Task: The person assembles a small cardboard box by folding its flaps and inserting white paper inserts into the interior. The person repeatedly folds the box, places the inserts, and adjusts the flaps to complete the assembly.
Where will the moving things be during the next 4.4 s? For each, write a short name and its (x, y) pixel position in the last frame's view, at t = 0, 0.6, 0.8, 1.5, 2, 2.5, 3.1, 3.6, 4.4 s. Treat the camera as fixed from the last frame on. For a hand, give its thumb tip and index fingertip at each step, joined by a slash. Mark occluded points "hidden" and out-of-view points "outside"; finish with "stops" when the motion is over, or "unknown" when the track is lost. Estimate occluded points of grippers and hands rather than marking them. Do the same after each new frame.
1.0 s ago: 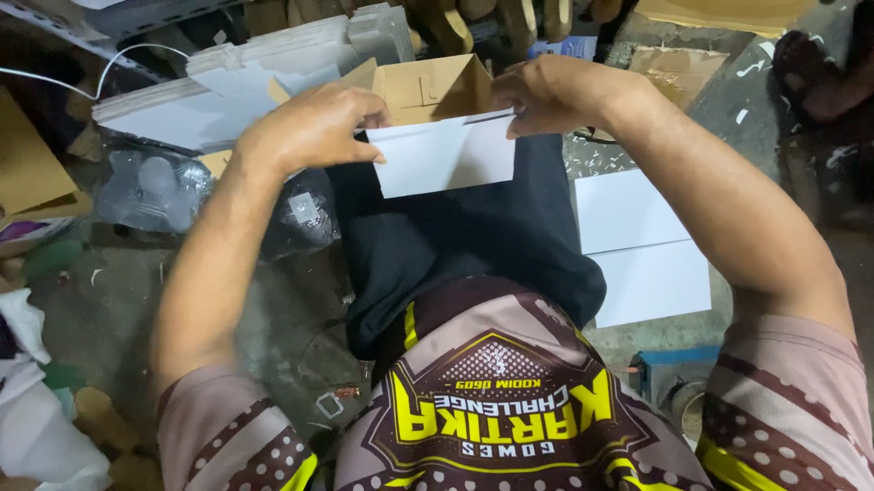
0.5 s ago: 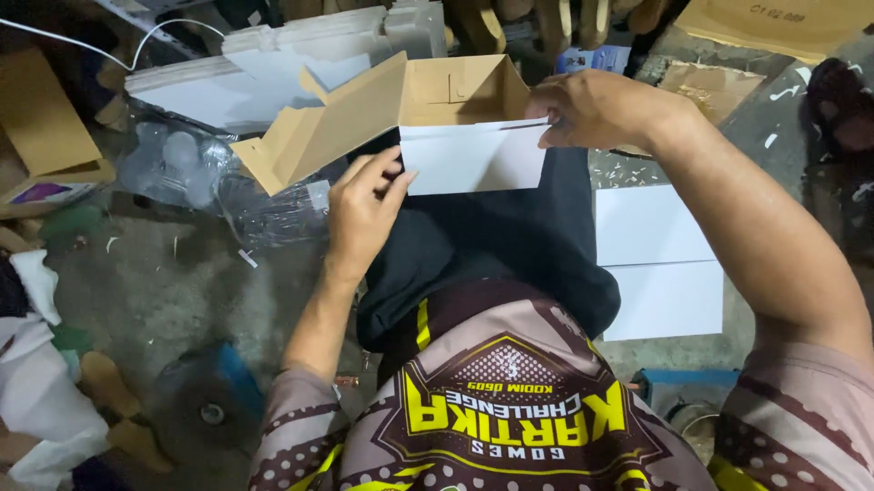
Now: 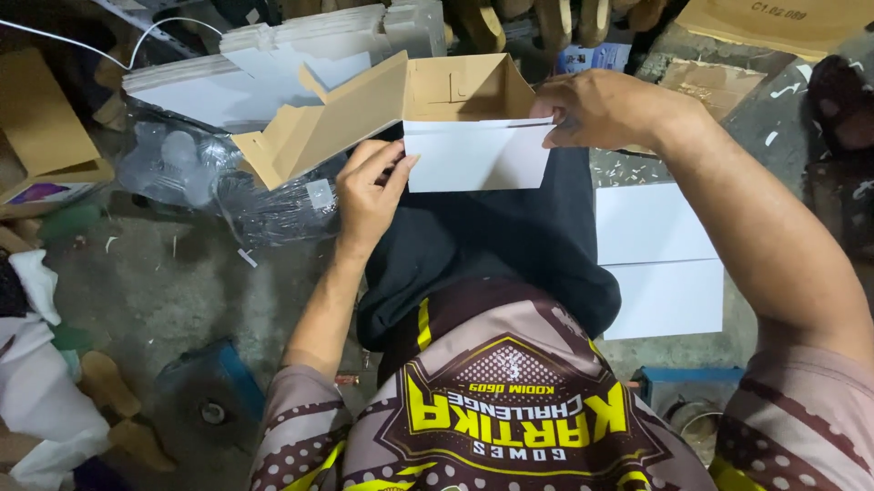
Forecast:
left hand: (411, 155)/(406, 147) (416, 148)/(391, 129) (418, 159)/(417, 114) (409, 150)/(414, 127) (410, 150)/(413, 130) (409, 152)/(414, 131) (463, 146)/(463, 104) (527, 138)/(528, 124) (526, 134)/(521, 126)
right hand: (547, 142)/(541, 122) (538, 137)/(539, 113) (540, 136)/(540, 113) (541, 136)/(530, 118) (537, 141)/(528, 113) (536, 137)/(522, 109) (537, 163)/(536, 139) (539, 156)/(537, 144) (537, 145)/(541, 146)

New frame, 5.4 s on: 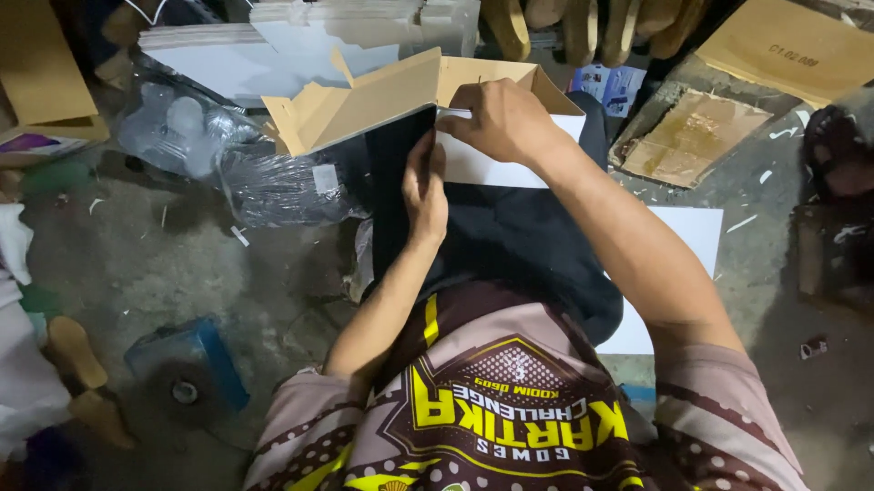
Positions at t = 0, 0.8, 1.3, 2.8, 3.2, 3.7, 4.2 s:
white cardboard box with brown interior: (492, 120) (494, 121) (495, 111) (511, 135) stops
left hand: (435, 151)/(432, 134) (436, 155)/(433, 138) (431, 127)/(438, 137) (393, 63)/(387, 96) (375, 174)/(378, 178) (399, 208)/(397, 212) (398, 207)/(397, 218)
right hand: (440, 120)/(451, 112) (436, 110)/(460, 123) (461, 160)/(462, 146) (624, 176)/(623, 142) (616, 168)/(623, 144) (620, 171)/(615, 140) (455, 191)/(446, 186)

